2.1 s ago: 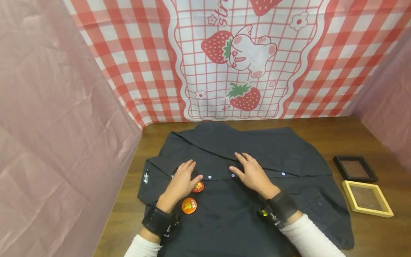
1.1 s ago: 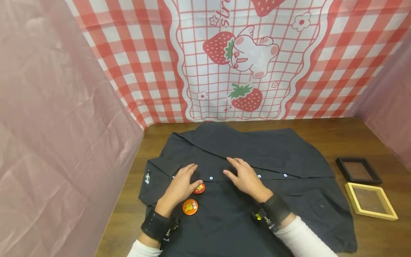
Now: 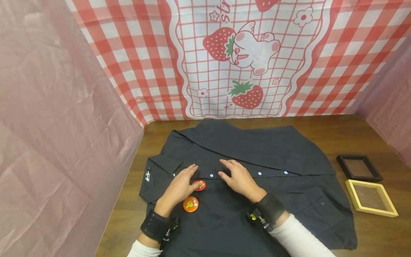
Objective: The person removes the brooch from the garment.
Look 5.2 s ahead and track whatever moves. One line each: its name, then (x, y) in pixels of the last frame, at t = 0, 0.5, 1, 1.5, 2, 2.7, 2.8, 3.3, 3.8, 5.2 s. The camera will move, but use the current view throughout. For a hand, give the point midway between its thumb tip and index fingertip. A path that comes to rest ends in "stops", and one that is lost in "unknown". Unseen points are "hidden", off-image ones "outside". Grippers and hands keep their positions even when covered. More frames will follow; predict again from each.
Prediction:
left hand: (204, 175) (203, 176) (204, 178) (203, 180) (202, 180) (203, 183) (202, 183) (203, 184) (202, 185) (201, 188)
right hand: (223, 166) (219, 169) (218, 171) (216, 172) (214, 174) (213, 177) (213, 178) (214, 180) (211, 181) (207, 184)

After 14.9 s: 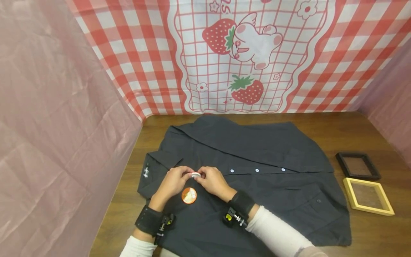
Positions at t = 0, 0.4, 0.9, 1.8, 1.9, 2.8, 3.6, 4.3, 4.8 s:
red round badge with yellow star: (195, 174) (196, 175) (196, 175) (195, 177) (195, 177) (196, 177) (198, 175) (203, 173) (205, 172)
left hand: (197, 173) (197, 174) (197, 174) (196, 174) (196, 174) (196, 174) (198, 173) (203, 170) (204, 168)
right hand: (200, 176) (200, 177) (200, 178) (201, 179) (201, 178) (204, 177) (206, 174) (211, 170) (212, 170)

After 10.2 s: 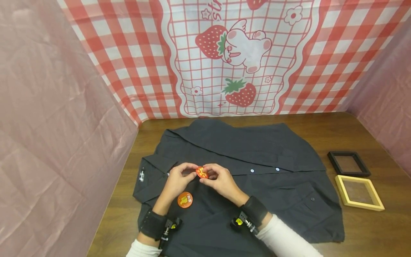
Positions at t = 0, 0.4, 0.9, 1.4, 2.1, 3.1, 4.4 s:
red round badge with yellow star: (202, 173) (203, 173) (203, 174) (205, 174) (206, 174) (208, 174) (216, 171)
right hand: (206, 175) (206, 174) (205, 174) (206, 175) (207, 175) (209, 175) (216, 172)

